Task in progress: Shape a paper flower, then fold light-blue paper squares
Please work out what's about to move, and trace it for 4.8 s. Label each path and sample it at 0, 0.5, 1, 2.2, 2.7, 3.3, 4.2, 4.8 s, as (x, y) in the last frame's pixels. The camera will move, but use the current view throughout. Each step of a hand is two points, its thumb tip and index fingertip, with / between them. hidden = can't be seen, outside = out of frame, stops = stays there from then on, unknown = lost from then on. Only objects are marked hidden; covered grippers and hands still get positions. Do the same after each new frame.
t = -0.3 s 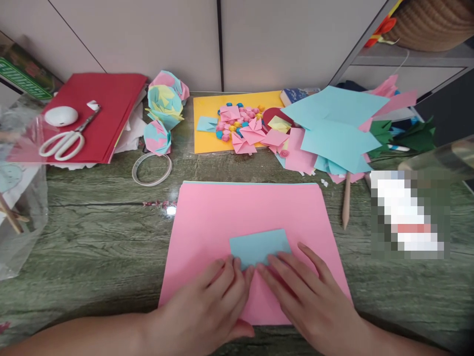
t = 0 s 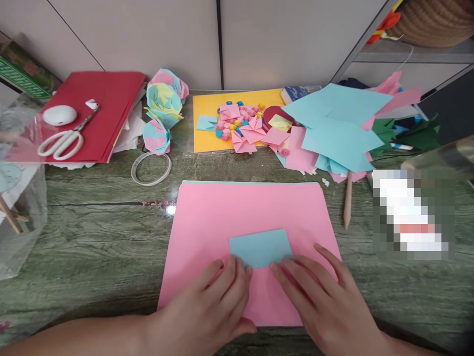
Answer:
light-blue paper square: (261, 249) (261, 249) (260, 255) (275, 286) (277, 288) (271, 304) (270, 262) (281, 268)
left hand: (250, 328)/(251, 277) (244, 302)/(252, 276) (249, 284)/(263, 267) (247, 260)/(243, 264) (250, 255)/(248, 252) (259, 278)/(256, 282) (247, 251)/(237, 251) (263, 277)/(266, 250)
right hand: (292, 294)/(274, 273) (312, 283)/(295, 273) (285, 284)/(273, 271) (300, 266)/(307, 269) (304, 268)/(312, 270) (284, 279)/(287, 283) (309, 296)/(288, 221) (299, 271)/(286, 219)

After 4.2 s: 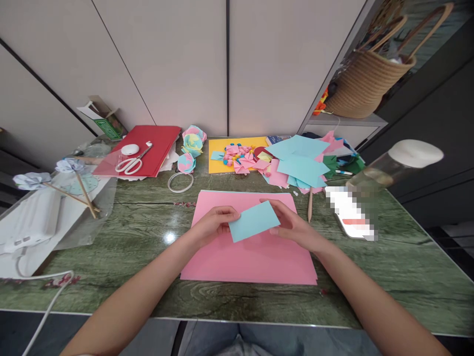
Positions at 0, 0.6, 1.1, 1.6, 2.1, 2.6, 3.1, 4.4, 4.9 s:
light-blue paper square: (253, 222) (260, 227) (262, 234) (253, 229) (254, 229) (254, 221) (254, 241) (246, 228) (247, 229)
left hand: (241, 215)/(236, 221) (249, 229)/(253, 223) (268, 258)/(259, 214) (247, 228)/(253, 217) (248, 227)/(254, 219) (249, 227)/(253, 219) (256, 238)/(252, 209) (244, 254)/(251, 237) (245, 261)/(249, 241)
right hand: (270, 231)/(262, 201) (268, 225)/(262, 201) (263, 235)/(258, 213) (263, 225)/(259, 213) (265, 223)/(258, 217) (262, 233)/(259, 211) (260, 230)/(256, 231) (266, 233)/(257, 228) (260, 251)/(244, 231)

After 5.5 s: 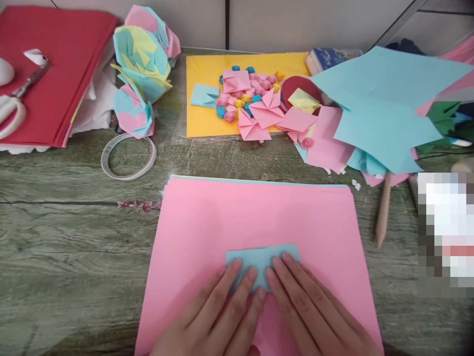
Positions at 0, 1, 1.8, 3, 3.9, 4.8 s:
left hand: (257, 345)/(262, 294) (252, 332)/(260, 294) (251, 331)/(260, 294) (252, 331)/(260, 296) (250, 332)/(260, 296) (256, 345)/(264, 284)
right hand: (293, 315)/(268, 279) (287, 302)/(264, 271) (274, 298)/(263, 269) (276, 302)/(264, 270) (276, 302)/(264, 267) (280, 295)/(264, 266)

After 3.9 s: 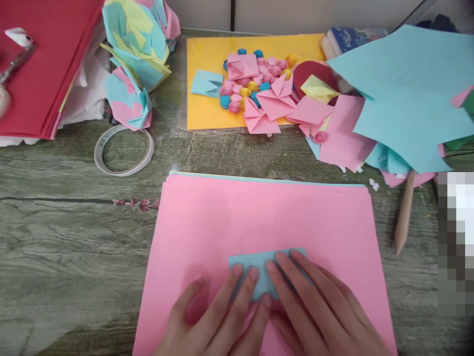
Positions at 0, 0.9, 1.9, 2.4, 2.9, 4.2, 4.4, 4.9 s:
light-blue paper square: (267, 273) (263, 275) (276, 289) (274, 285) (273, 284) (274, 286) (274, 283) (271, 280)
left hand: (255, 342)/(265, 304) outside/(271, 292) outside/(276, 319) outside/(277, 316) outside/(273, 311) (256, 352)/(264, 306) (256, 355)/(266, 305) (245, 342)/(263, 303)
right hand: (283, 313)/(270, 273) (289, 306)/(271, 273) (297, 341)/(277, 310) (300, 355)/(275, 309) outside/(299, 312) outside/(273, 321) outside/(275, 315) (357, 344)/(341, 343)

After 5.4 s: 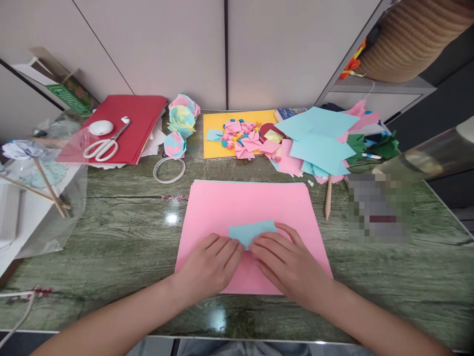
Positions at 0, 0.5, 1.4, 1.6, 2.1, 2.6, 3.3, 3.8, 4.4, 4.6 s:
light-blue paper square: (253, 234) (255, 280) (255, 258) (260, 260) (268, 265) (272, 255) (269, 248) (267, 255) (265, 253) (263, 259)
left hand: (236, 258)/(244, 249) (258, 274)/(252, 276) (245, 240)/(242, 244) (251, 245)/(251, 247) (264, 244)/(264, 250) (242, 240)/(241, 244) (258, 238)/(254, 243) (256, 241)/(252, 247) (252, 238)/(249, 243) (259, 248)/(261, 248)
right hand: (261, 259)/(251, 253) (262, 273)/(262, 280) (270, 241)/(269, 243) (266, 243)/(267, 247) (269, 242)/(269, 247) (274, 238)/(276, 242) (272, 233)/(270, 236) (272, 240)/(273, 244) (277, 236)/(275, 238) (269, 244)/(272, 248)

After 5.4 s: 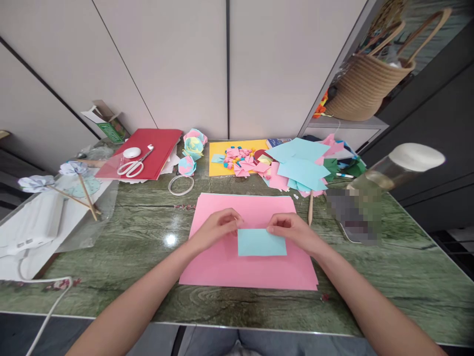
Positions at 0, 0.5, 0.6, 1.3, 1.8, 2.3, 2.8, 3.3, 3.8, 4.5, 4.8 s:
light-blue paper square: (261, 242) (253, 257) (252, 254) (248, 231) (247, 230) (249, 232) (258, 231) (253, 230) (256, 231) (253, 216) (255, 223)
left hand: (242, 223)/(242, 225) (254, 243)/(253, 247) (251, 241)/(250, 245) (242, 222)/(237, 227) (242, 221)/(237, 227) (242, 222)/(237, 229) (237, 214)/(248, 221) (243, 224)/(241, 223) (233, 221)/(238, 220) (241, 223)/(242, 213) (247, 231)/(246, 221)
right hand: (268, 228)/(271, 233) (260, 242)/(259, 245) (264, 241)/(264, 244) (272, 234)/(262, 210) (271, 237)/(261, 208) (270, 230)/(261, 208) (267, 223)/(267, 225) (267, 226)/(265, 225) (278, 223)/(273, 223) (280, 215)/(272, 205) (270, 228)/(269, 220)

